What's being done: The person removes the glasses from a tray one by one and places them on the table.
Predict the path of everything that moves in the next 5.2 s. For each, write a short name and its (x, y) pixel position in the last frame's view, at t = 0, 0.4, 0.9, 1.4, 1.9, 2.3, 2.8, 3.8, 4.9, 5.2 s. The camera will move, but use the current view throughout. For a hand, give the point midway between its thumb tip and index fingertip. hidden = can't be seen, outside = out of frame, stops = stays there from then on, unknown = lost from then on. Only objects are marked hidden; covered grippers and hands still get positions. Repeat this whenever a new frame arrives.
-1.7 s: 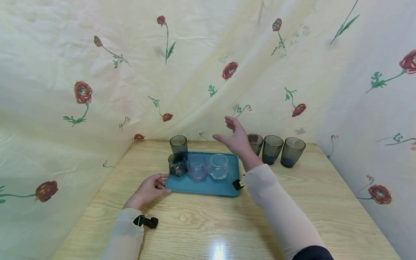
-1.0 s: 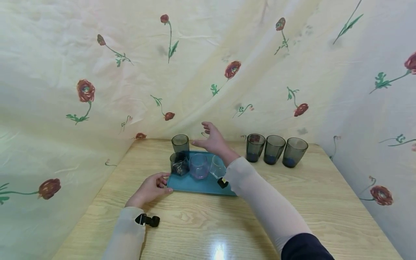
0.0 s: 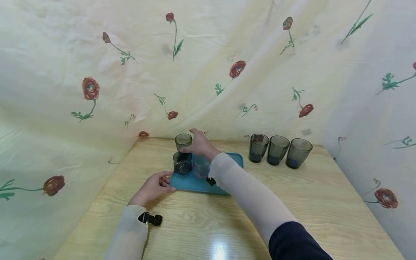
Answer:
tall smoky glass with blue base: (184, 145) (184, 145) (183, 145) (185, 144) (188, 139) (188, 136) (197, 129) (233, 138) (260, 152) (261, 155)
right hand: (192, 140) (190, 140) (190, 140) (191, 140) (194, 134) (196, 131) (206, 125) (244, 132) (270, 145) (271, 148)

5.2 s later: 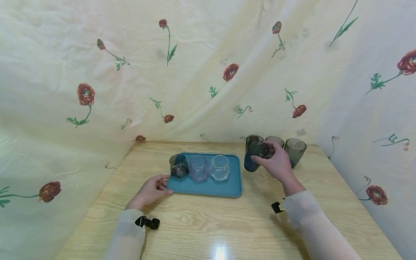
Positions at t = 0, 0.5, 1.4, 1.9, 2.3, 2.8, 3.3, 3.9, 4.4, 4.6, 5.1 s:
right hand: (265, 148) (264, 153) (263, 155) (263, 155) (263, 154) (263, 154) (262, 152) (258, 148) (241, 152) (236, 155) (229, 162)

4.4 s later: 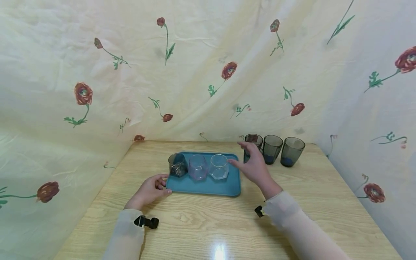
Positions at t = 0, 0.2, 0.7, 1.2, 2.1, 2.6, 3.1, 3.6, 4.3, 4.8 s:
short clear faceted glass: (218, 167) (218, 167) (218, 167) (218, 167) (218, 166) (219, 166) (219, 167) (220, 165) (232, 169) (244, 176)
right hand: (240, 151) (234, 154) (228, 161) (226, 164) (227, 164) (227, 164) (227, 165) (228, 163) (240, 169) (251, 176)

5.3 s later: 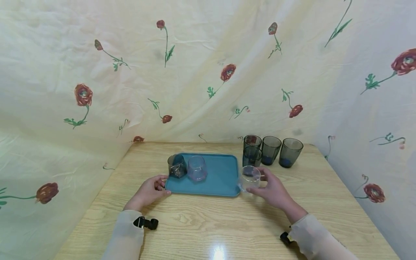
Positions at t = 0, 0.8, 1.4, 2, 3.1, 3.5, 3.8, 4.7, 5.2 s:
right hand: (257, 179) (262, 178) (262, 178) (262, 178) (248, 166) (223, 164) (214, 162) (204, 166) (203, 166)

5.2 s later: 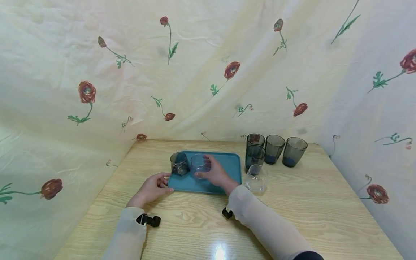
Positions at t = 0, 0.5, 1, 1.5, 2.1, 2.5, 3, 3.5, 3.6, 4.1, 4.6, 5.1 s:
short pink faceted glass: (200, 167) (200, 166) (201, 167) (204, 166) (207, 164) (213, 164) (229, 165) (254, 166) (259, 165) (281, 165) (287, 170) (285, 176)
right hand: (205, 164) (205, 164) (206, 164) (208, 163) (211, 162) (218, 163) (235, 165) (260, 164) (264, 164) (287, 163) (293, 167) (291, 172)

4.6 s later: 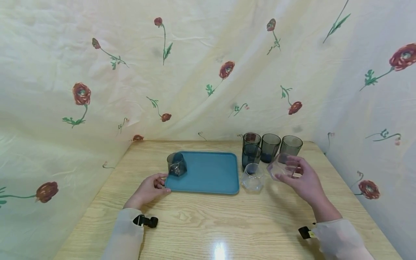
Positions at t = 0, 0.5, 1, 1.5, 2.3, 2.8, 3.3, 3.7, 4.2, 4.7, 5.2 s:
short pink faceted glass: (282, 168) (281, 173) (279, 177) stops
right hand: (289, 165) (287, 170) (285, 173) (284, 175) (284, 176) (287, 174) (291, 166) (287, 158) (263, 153) (236, 152) (217, 153)

